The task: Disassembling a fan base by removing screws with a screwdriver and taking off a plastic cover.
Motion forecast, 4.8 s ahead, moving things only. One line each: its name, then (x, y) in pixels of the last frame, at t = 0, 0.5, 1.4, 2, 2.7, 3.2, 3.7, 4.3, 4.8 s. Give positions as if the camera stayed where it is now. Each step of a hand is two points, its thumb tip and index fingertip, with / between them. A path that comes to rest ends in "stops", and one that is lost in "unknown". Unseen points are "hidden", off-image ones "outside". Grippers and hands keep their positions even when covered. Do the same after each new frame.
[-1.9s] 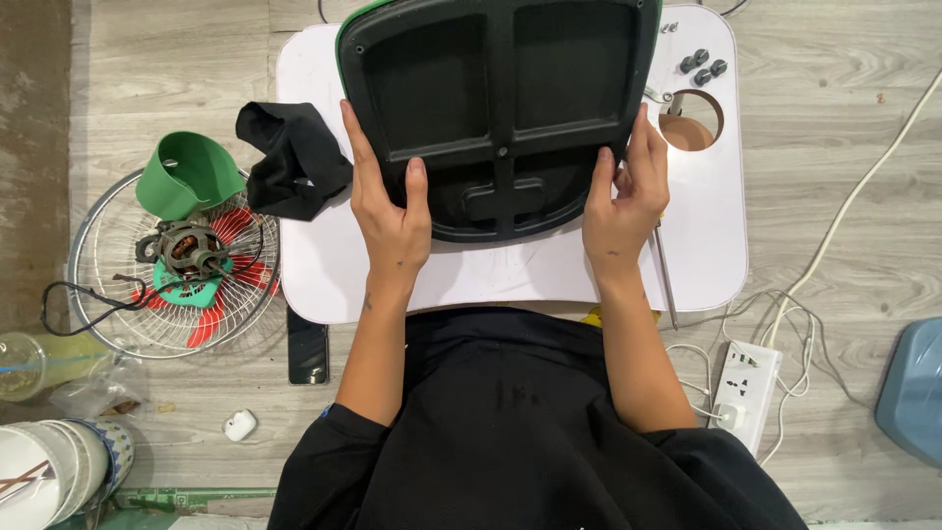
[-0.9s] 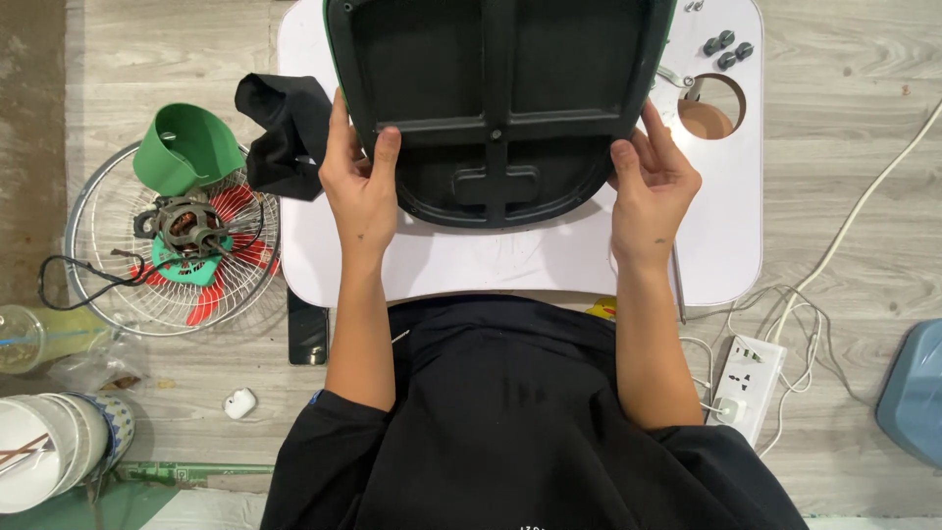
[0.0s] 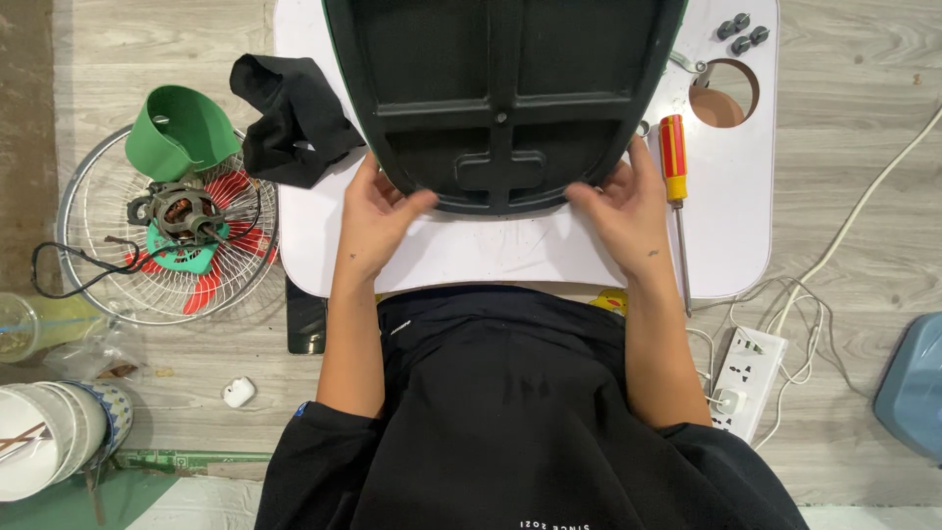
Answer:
green fan base with black bottom cover: (502, 78) (502, 80) (488, 75) (457, 78) (472, 110) stops
black rubber foot with screw: (740, 44) (740, 44) hidden hidden hidden (693, 141) (525, 262) (541, 247) (560, 219)
left hand: (443, 198)/(403, 138) (458, 211)/(381, 132) outside/(303, 19) (335, 106)/(311, 59) (319, 180)/(285, 150) (362, 239)/(367, 236) (531, 274)/(537, 250) (546, 254)/(551, 233) (560, 228)/(560, 212)
right hand: (558, 195)/(617, 120) (535, 212)/(614, 123) unknown

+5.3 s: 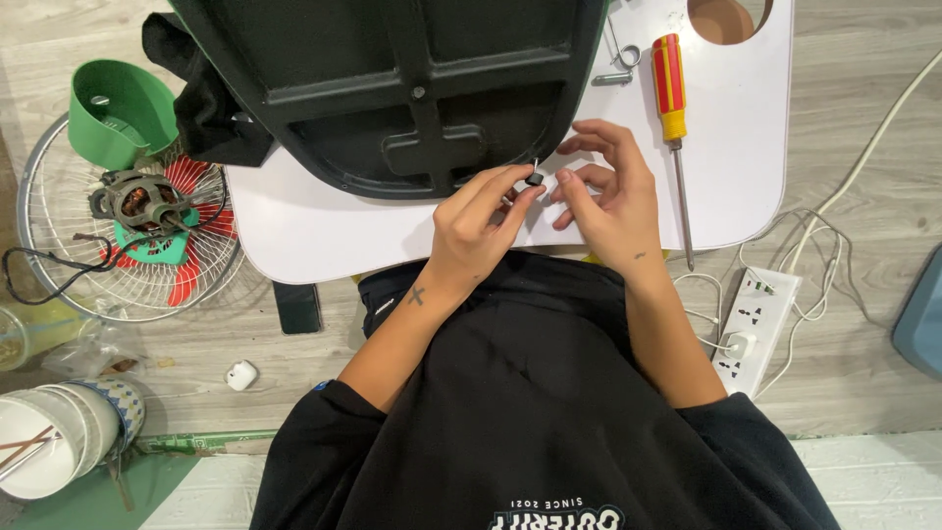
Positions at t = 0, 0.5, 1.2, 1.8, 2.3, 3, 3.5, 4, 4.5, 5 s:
black rubber foot with screw: (534, 178) (536, 175) (534, 174) (537, 165) (535, 160) (540, 159) (545, 157) (543, 155) stops
left hand: (535, 186)/(533, 168) (536, 187)/(530, 168) (536, 186)/(529, 167) (533, 175)/(529, 154) (522, 172)/(534, 167) (530, 170)/(542, 160) (540, 177)/(547, 160) (516, 173)/(543, 166) (524, 171)/(546, 161) (376, 154)/(328, 127)
right hand: (562, 173)/(575, 126) (549, 158)/(576, 96) (547, 156)/(569, 104) (550, 157)/(581, 113) (551, 164)/(551, 158) (554, 162)/(558, 155) (562, 159)/(571, 154) (557, 160)/(565, 155) (554, 161)/(563, 157) (609, 162)/(602, 153)

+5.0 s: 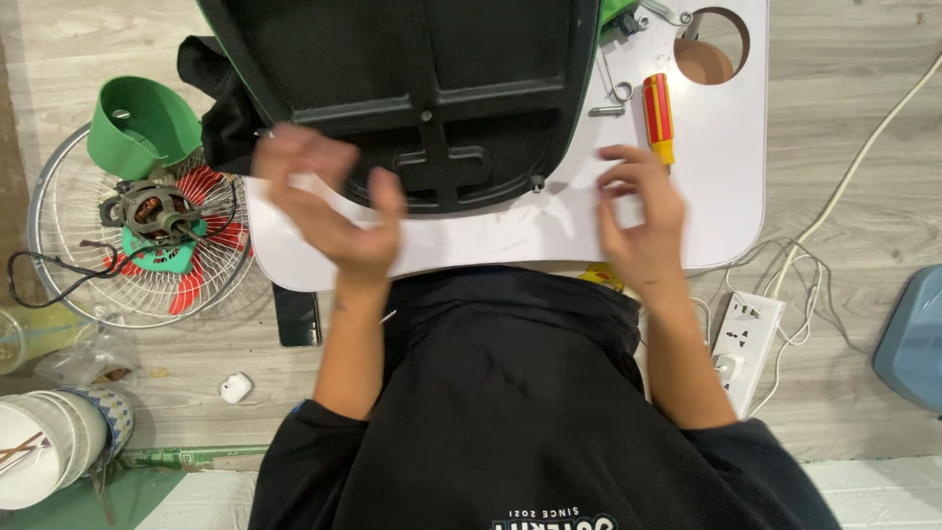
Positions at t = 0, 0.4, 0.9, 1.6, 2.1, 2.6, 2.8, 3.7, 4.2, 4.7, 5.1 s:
green fan base with black bottom cover: (415, 74) (430, 72) (331, 64) (328, 77) (328, 77) (328, 74) (326, 72) (325, 61) (330, 54) (332, 48) (339, 44)
red and yellow screwdriver: (661, 140) (662, 160) (656, 182) (589, 180) (591, 182) (590, 184) (590, 184) (589, 196) (591, 197) (588, 187) (594, 175)
black rubber foot with screw: (537, 183) (537, 183) (496, 98) (494, 97) stops
left hand: (394, 172)/(354, 146) (335, 129)/(333, 101) (305, 141)/(273, 132) (320, 143)/(284, 129) (319, 144)/(284, 131) (320, 144)/(281, 132) (320, 144)/(281, 133) (344, 155)/(297, 126) (341, 156)/(295, 138) (343, 153)/(296, 135) (344, 148)/(297, 135)
right hand: (604, 187)/(598, 178) (694, 154)/(655, 146) (678, 189)/(684, 167) (638, 189)/(633, 165) (641, 191)/(635, 166) (639, 190)/(633, 166) (636, 190)/(630, 167) (653, 217)/(651, 205) (644, 225)/(657, 211) (642, 201)/(667, 195) (653, 188)/(686, 187)

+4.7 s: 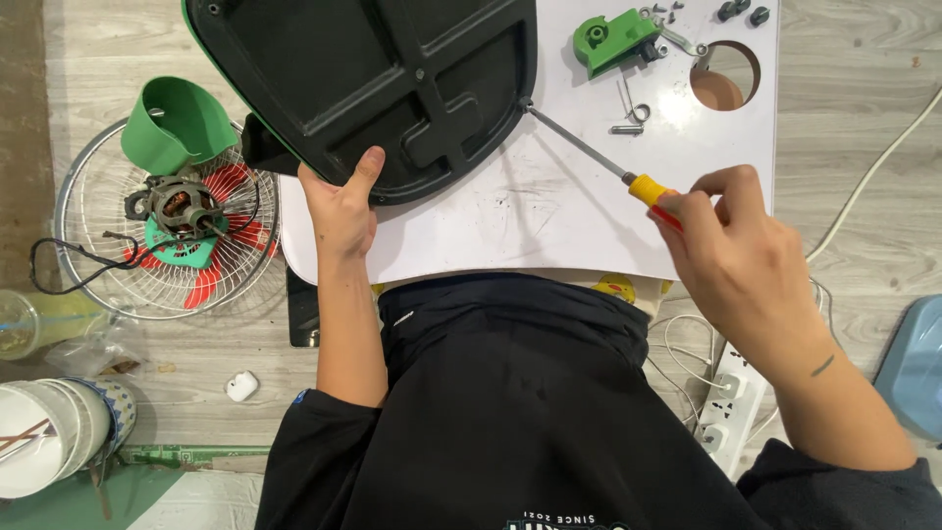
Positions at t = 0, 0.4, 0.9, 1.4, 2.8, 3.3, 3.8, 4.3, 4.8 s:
red and yellow screwdriver: (629, 178) (636, 168) (629, 164) (637, 151) (644, 156) (643, 148) (627, 143) stops
left hand: (377, 152)/(332, 133) (379, 147)/(332, 134) (379, 141)/(326, 130) (380, 140)/(329, 128) (385, 139)/(349, 110) (410, 171)/(369, 130) (421, 167)/(392, 133) (421, 169)/(398, 137) (421, 173)/(393, 143)
right hand: (662, 208)/(686, 202) (673, 195)/(705, 195) (678, 194)/(701, 187) (692, 174)/(707, 171) (656, 191)/(680, 163) (683, 153)/(673, 144) (652, 176)/(649, 136) (662, 152)/(665, 136) (674, 157)/(673, 137)

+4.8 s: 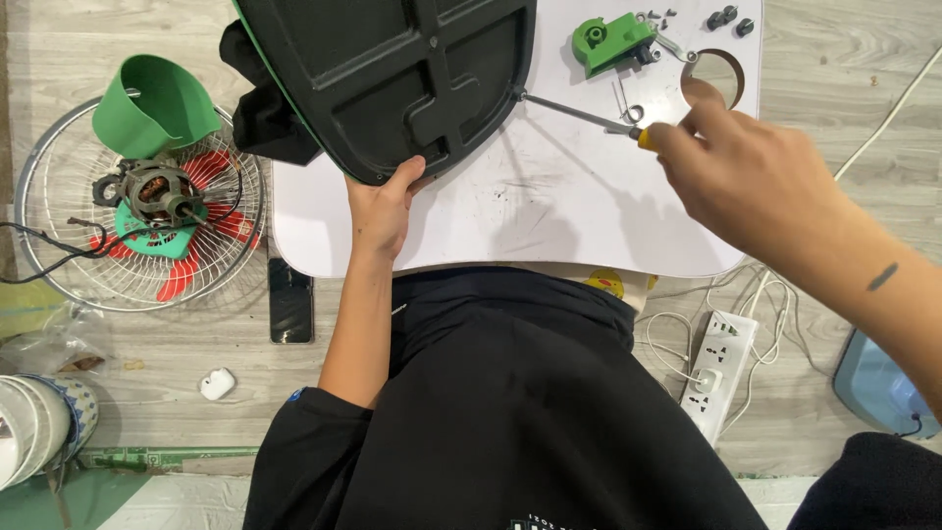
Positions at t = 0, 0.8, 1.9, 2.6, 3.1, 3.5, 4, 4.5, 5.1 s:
red and yellow screwdriver: (634, 134) (630, 148) (659, 120) (563, 84) (564, 90) (631, 180) (610, 173) stops
left hand: (423, 162)/(395, 132) (421, 163)/(400, 138) (425, 163)/(406, 149) (422, 163)/(407, 139) (422, 162)/(406, 142) (422, 163)/(397, 128) stops
right hand: (675, 153)/(675, 133) (648, 173)/(656, 150) (638, 148)/(650, 148) (521, 105)/(556, 99) (531, 113)/(556, 104) (643, 206)/(632, 171) (629, 201)/(611, 169) (635, 200)/(614, 166) (637, 197)/(617, 168)

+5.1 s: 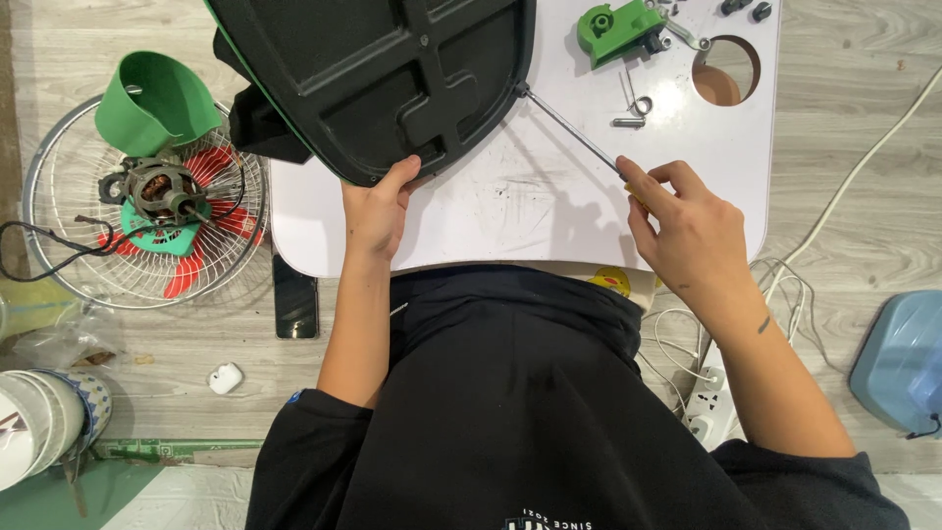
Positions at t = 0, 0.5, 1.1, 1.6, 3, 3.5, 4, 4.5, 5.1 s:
red and yellow screwdriver: (617, 171) (625, 170) (627, 157) (629, 146) (634, 134) (635, 139) (635, 140) (630, 147) (629, 150)
left hand: (418, 165)/(390, 125) (418, 167)/(392, 129) (418, 160)/(402, 140) (416, 160)/(397, 137) (419, 162)/(400, 136) (422, 162)/(405, 145) (408, 161)/(378, 128) (400, 141)/(377, 111) (399, 142)/(374, 112)
right hand: (640, 197)/(618, 166) (664, 200)/(642, 169) (662, 195)/(657, 159) (646, 172)/(678, 188) (660, 177)/(669, 123) (654, 148)/(664, 177) (668, 164)/(660, 138) (655, 182)/(650, 143) (651, 174)/(649, 148)

